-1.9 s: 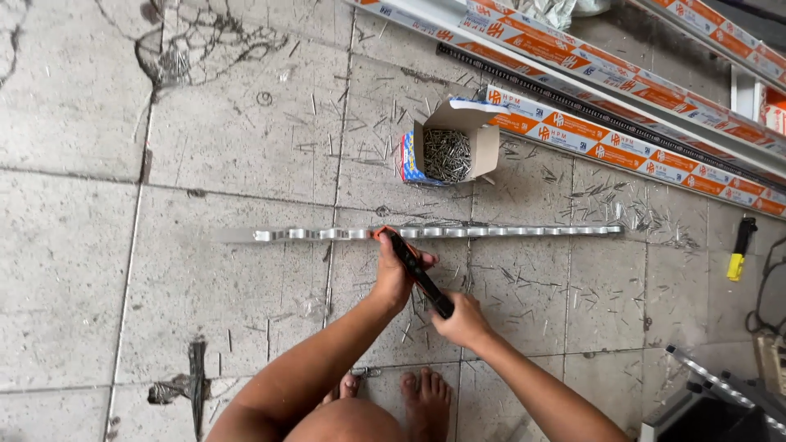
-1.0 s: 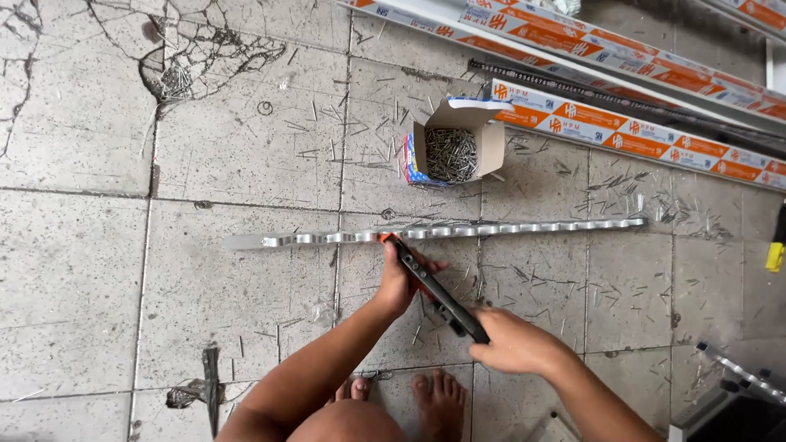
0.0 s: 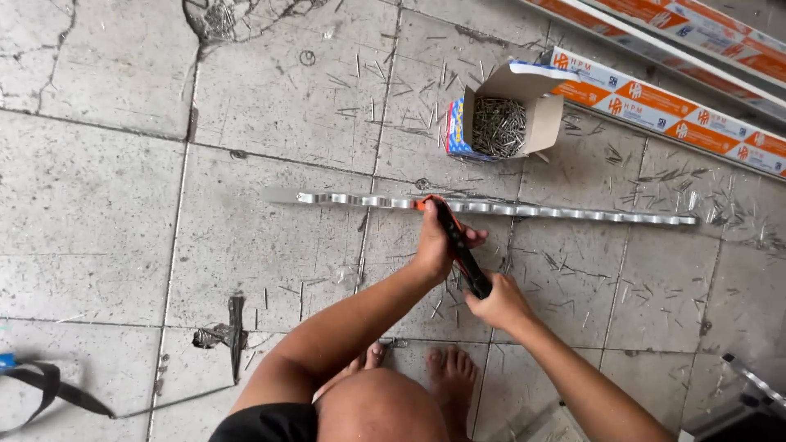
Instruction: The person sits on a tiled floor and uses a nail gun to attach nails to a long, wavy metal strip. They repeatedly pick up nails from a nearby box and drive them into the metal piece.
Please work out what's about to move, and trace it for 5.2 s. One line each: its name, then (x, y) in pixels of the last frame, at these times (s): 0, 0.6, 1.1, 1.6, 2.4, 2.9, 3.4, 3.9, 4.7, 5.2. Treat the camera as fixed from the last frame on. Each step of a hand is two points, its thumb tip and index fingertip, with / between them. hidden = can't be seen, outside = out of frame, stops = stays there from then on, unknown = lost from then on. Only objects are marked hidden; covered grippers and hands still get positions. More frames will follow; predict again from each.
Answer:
orange and black rivet gun: (454, 242) (455, 248) (455, 249) (392, 284) (408, 300) (455, 253) (458, 251) (450, 257) (464, 252) (452, 235)
small silver rivet: hidden hidden hidden hidden (479, 279) (435, 216) (387, 203) (403, 216) (410, 220) hidden
left hand: (420, 197)/(459, 223) (421, 200)/(453, 223) (475, 285)/(458, 246) (378, 302)/(377, 269) (416, 301)/(444, 253) (445, 269)/(442, 227) (465, 227)/(464, 229) (394, 267)/(383, 234) (387, 259)/(389, 225) (412, 268)/(402, 231)
right hand: (466, 294)/(480, 298) (463, 296)/(478, 300) (491, 332)/(485, 326) (501, 107)/(500, 107) (486, 260)/(478, 259) (451, 314)/(449, 241) (474, 313)/(440, 280) (471, 285)/(465, 303) (490, 274)/(485, 293) (464, 279)/(488, 278)

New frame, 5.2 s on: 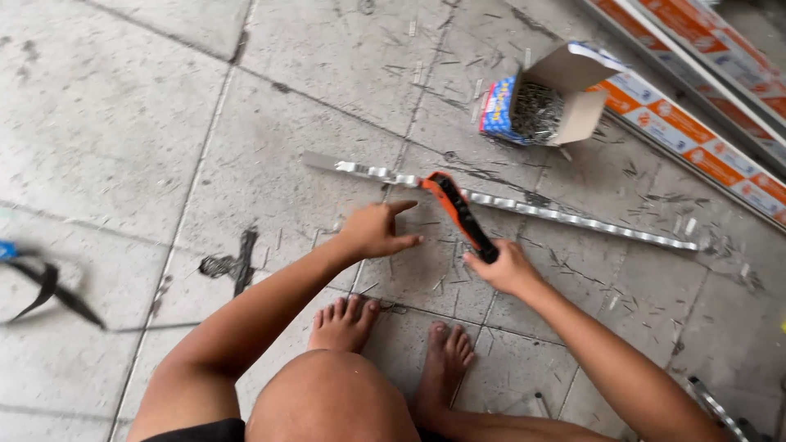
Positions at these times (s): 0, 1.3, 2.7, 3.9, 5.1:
orange and black rivet gun: (459, 216) (457, 240) (470, 248) stops
left hand: (417, 239)/(411, 203) (425, 187)/(465, 222) (462, 190)/(475, 230) (462, 189)/(473, 226) (450, 179)/(463, 209)
right hand: (463, 261)/(486, 264) (469, 290)/(478, 293) (462, 298)/(475, 307) (464, 296)/(475, 298) (480, 309)/(489, 303)

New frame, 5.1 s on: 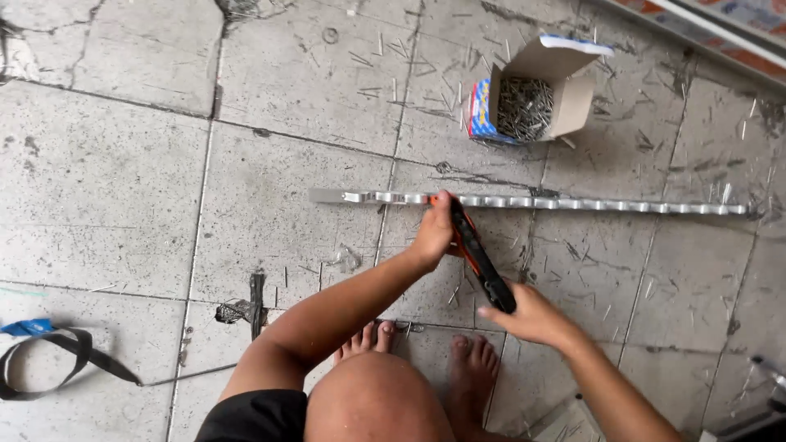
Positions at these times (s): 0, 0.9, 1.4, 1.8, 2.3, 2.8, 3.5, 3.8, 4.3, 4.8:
orange and black rivet gun: (474, 249) (474, 253) (403, 311) (396, 313) (405, 299) (412, 293) (420, 292) (418, 291) (492, 246) (448, 247)
small silver rivet: hidden hidden hidden hidden (481, 189) (467, 248) (473, 231) (464, 248) (481, 211) hidden
left hand: (444, 188)/(463, 215) (491, 279)/(489, 225) (413, 311)/(411, 299) (409, 313)/(398, 308) (414, 304)/(420, 280) (411, 300)/(427, 270) (408, 306)/(431, 269) (404, 305)/(429, 269) (493, 263)/(474, 249) (451, 203)/(448, 217)
right hand: (489, 315)/(499, 308) (521, 350)/(515, 330) (522, 113)/(518, 102) (549, 105)/(539, 109) (477, 202)/(467, 189) (477, 252)/(450, 228) (477, 240)/(457, 214) (475, 253)/(447, 232) (452, 289)/(458, 285) (448, 288)/(461, 297)

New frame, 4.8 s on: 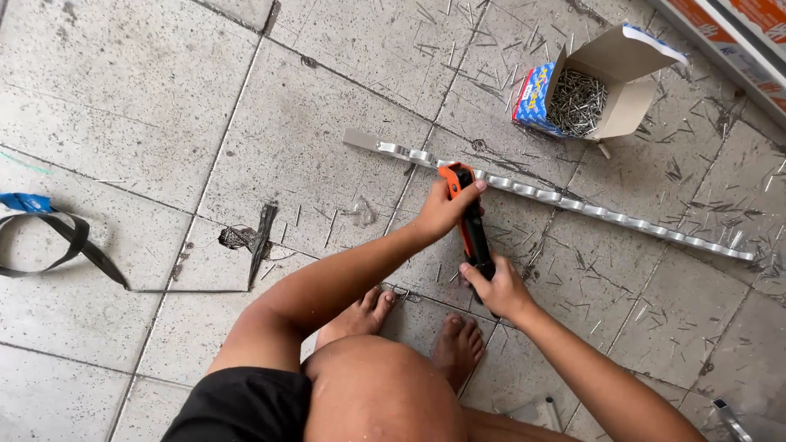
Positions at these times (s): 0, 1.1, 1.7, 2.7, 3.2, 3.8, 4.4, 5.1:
orange and black rivet gun: (472, 227) (476, 211) (488, 206) (485, 212) (480, 213) (479, 217) (477, 216) (475, 223)
left hand: (487, 182)/(478, 196) (480, 176)/(478, 191) (486, 165)/(489, 191) (476, 165)/(499, 199) (460, 163)/(488, 192) stops
right hand: (461, 268)/(471, 280) (474, 259)/(491, 266) (485, 251)/(505, 259) (488, 256)/(503, 265) (480, 263)/(497, 271) (466, 276)/(493, 283) (468, 264)/(485, 275) (455, 281)/(479, 287)

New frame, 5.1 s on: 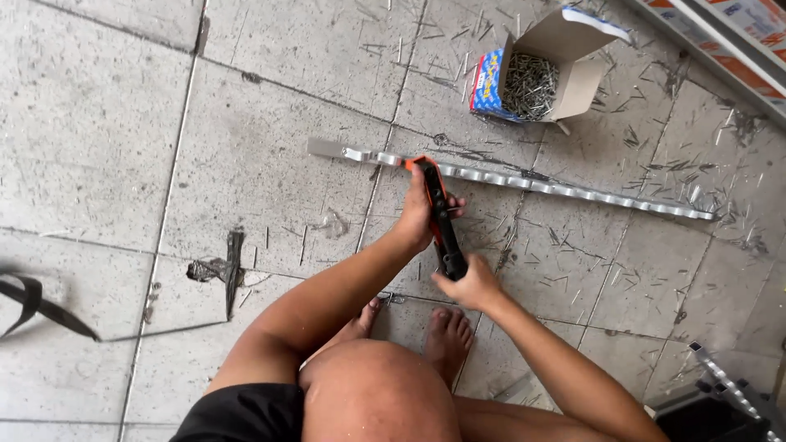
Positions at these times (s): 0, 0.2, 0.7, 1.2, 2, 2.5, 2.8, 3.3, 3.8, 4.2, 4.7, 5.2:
orange and black rivet gun: (441, 217) (439, 213) (446, 214) (447, 226) (468, 229) (461, 223) (451, 222) (453, 226) (431, 220) (427, 225) (451, 205) (461, 210)
left hand: (411, 163)/(445, 187) (410, 162)/(444, 186) (418, 161)/(441, 184) (419, 175)/(439, 201) (454, 188)/(463, 211) (452, 180)/(464, 207) (443, 185)/(442, 203) (440, 165)/(464, 199) (329, 327)/(333, 325) (336, 330)/(345, 298) (349, 340)/(365, 305) (428, 146)/(462, 176)
right hand: (430, 277)/(454, 278) (439, 267)/(455, 271) (430, 278)/(460, 273) (488, 304)/(504, 308) (507, 294)/(517, 297) (456, 268)/(474, 279) (494, 308)/(508, 315) (426, 288)/(441, 283) (449, 274)/(452, 263) (454, 274)/(463, 249) (474, 256)/(483, 257) (476, 252)/(485, 255)

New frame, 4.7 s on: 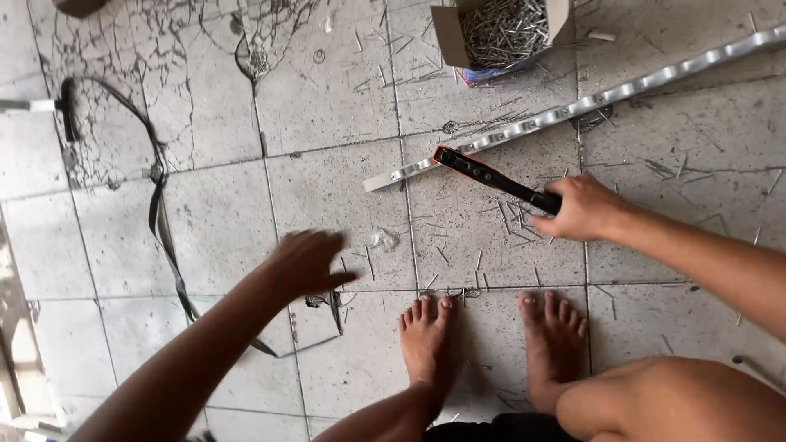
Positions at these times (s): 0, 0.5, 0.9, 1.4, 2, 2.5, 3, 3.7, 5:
orange and black rivet gun: (494, 179) (505, 180) (494, 183) (488, 181) (409, 268) (421, 266) (432, 264) (517, 160) (476, 175)
small silver rivet: hidden hidden hidden hidden hidden (507, 17) (443, 227) hidden (410, 147)
left hand: (437, 331)/(442, 297) (435, 141)/(487, 148) (420, 143)/(466, 154) (431, 141)/(469, 158) (439, 249)/(422, 259) (426, 259)/(425, 254) (443, 266)/(448, 252) (502, 198)/(468, 176) (433, 196)/(407, 158)
right hand: (540, 220)/(556, 217) (548, 214)/(565, 213) (534, 245)/(559, 232) (530, 221)/(555, 226) (510, 0)/(510, 3) (506, 21)/(515, 18) (440, 215)/(435, 221) (495, 225)/(507, 201) (484, 220)/(514, 225)

